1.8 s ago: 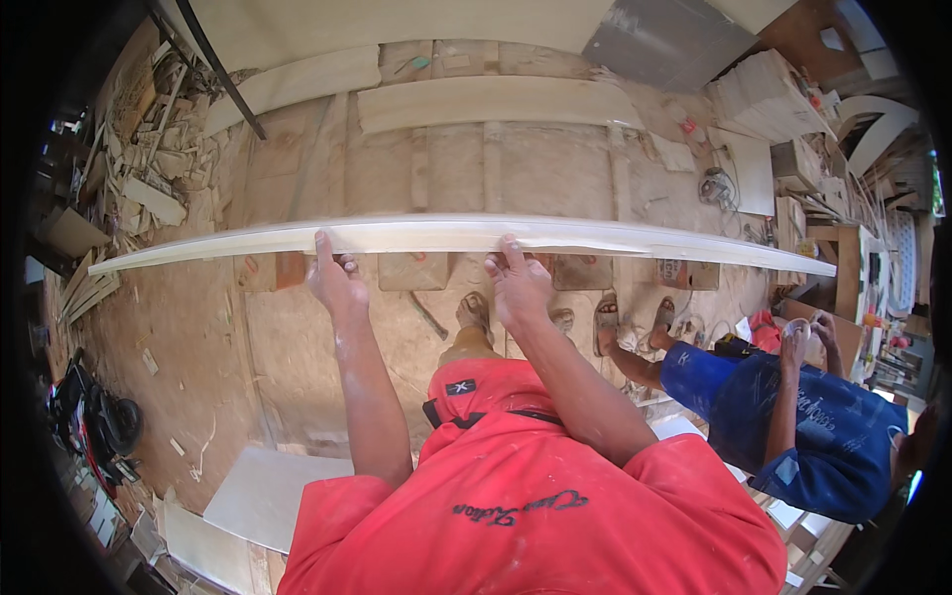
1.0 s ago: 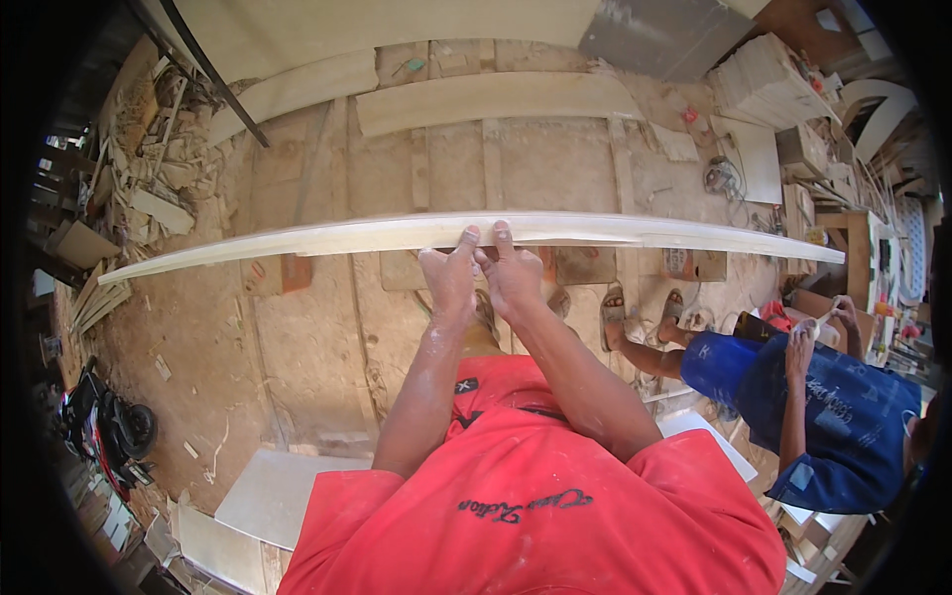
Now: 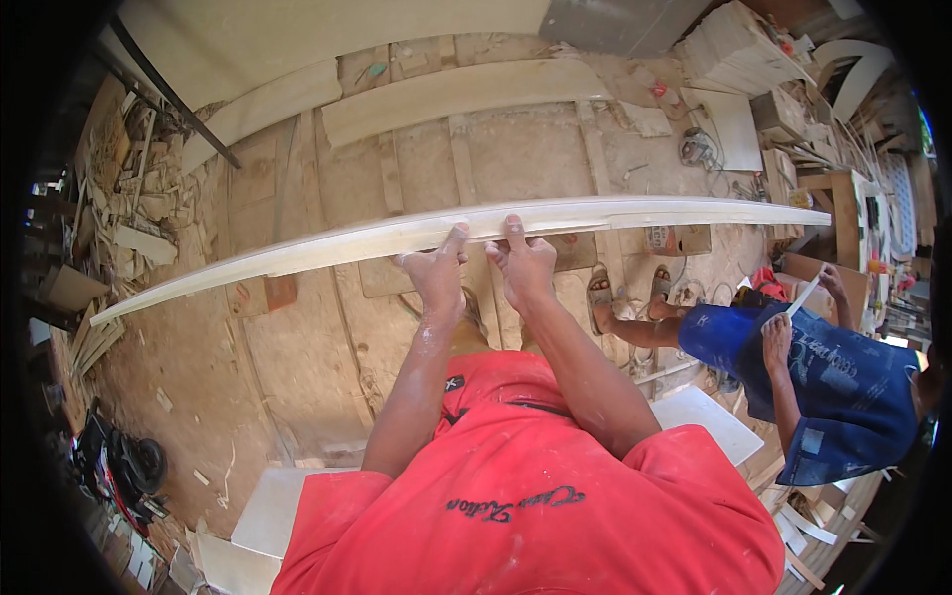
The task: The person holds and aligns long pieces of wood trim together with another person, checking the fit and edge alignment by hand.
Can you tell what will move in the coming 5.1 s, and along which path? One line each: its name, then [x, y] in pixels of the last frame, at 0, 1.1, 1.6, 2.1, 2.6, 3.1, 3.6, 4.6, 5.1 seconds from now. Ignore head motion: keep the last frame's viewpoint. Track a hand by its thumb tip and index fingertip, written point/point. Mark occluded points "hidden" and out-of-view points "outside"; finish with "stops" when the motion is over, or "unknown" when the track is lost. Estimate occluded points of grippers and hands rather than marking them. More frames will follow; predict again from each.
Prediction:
long pale wood trim pieces: [454, 226] [513, 214] [520, 218] [497, 232] [505, 230] [508, 227] [499, 223] [575, 210] [616, 211]
left hand: [456, 225]/[420, 233] [466, 221]/[429, 226] [455, 229]/[431, 229] [461, 237]/[417, 242] [462, 237]/[417, 239] [483, 240]/[460, 247] [538, 223]/[535, 225] [559, 213]/[558, 219] [577, 213]/[580, 216]
right hand: [512, 217]/[505, 225] [544, 207]/[540, 223] [590, 215]/[577, 227] [522, 229]/[520, 239] [583, 220]/[582, 230] [592, 216]/[586, 223] [595, 214]/[588, 219] [589, 218]/[581, 220] [706, 246]/[724, 224]

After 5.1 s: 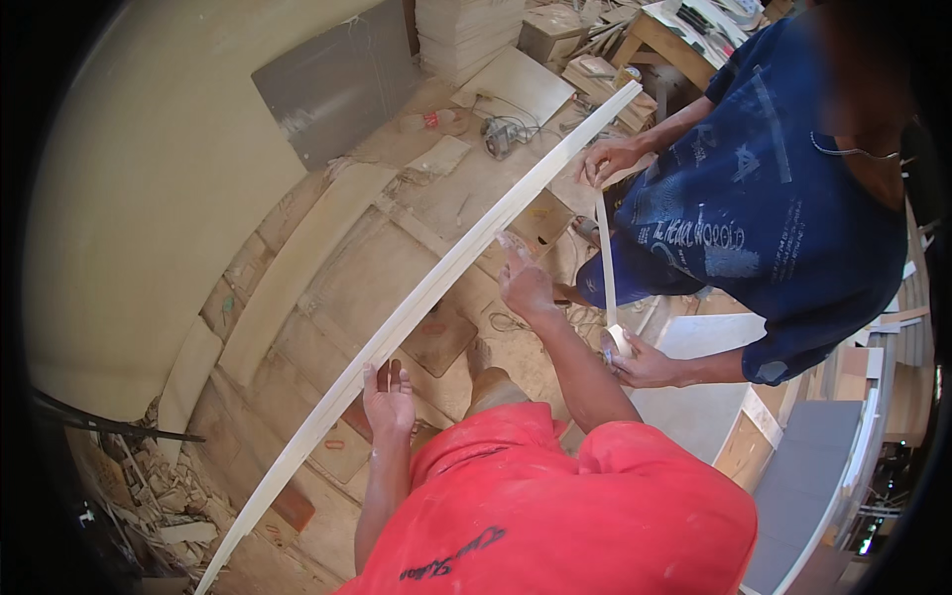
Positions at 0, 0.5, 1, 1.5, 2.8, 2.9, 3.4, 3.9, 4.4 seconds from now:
long pale wood trim pieces: [390, 336] [411, 314] [423, 288] [438, 285] [402, 357] [400, 357] [376, 385] [369, 395] [356, 413]
left hand: [364, 367]/[374, 361] [355, 373]/[363, 366] [352, 358]/[363, 351] [353, 374]/[362, 366] [431, 337]/[435, 334] [429, 338]/[434, 333] [379, 399]/[383, 394] [369, 412]/[379, 401] [354, 434]/[362, 422]
right hand: [506, 269]/[505, 233] [522, 258]/[512, 221] [553, 206]/[554, 168] [593, 170]/[600, 140] [442, 325]/[447, 330] [446, 323]/[450, 330] [456, 314]/[454, 327] [402, 377]/[404, 381] [398, 390]/[400, 388]

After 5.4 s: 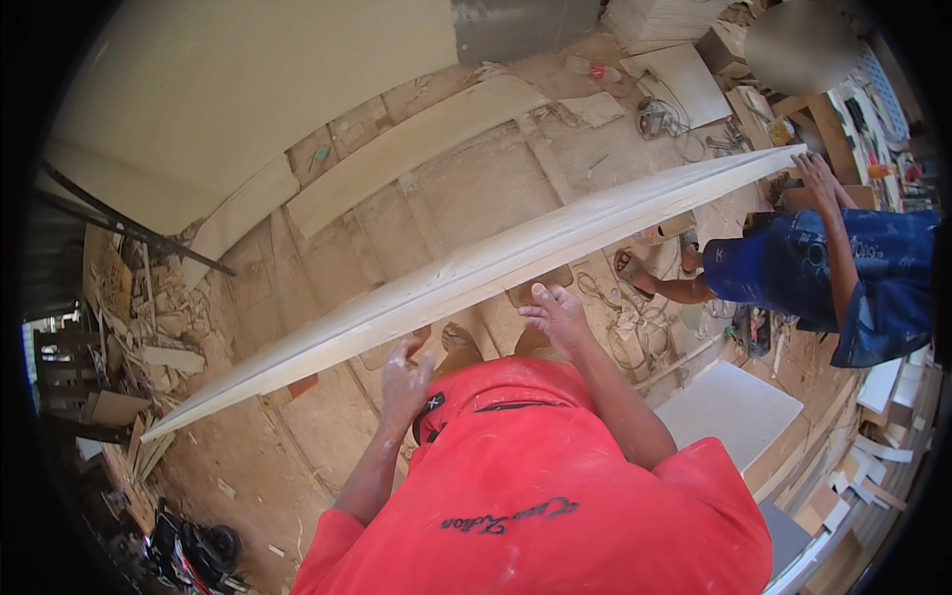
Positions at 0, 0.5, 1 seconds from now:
long pale wood trim pieces: [443, 290] [497, 263] [526, 253]
left hand: [434, 359]/[426, 350] [456, 285]/[470, 285] [449, 283]/[471, 283]
right hand: [538, 284]/[535, 294] [493, 271]/[490, 286] [487, 272]/[484, 286]

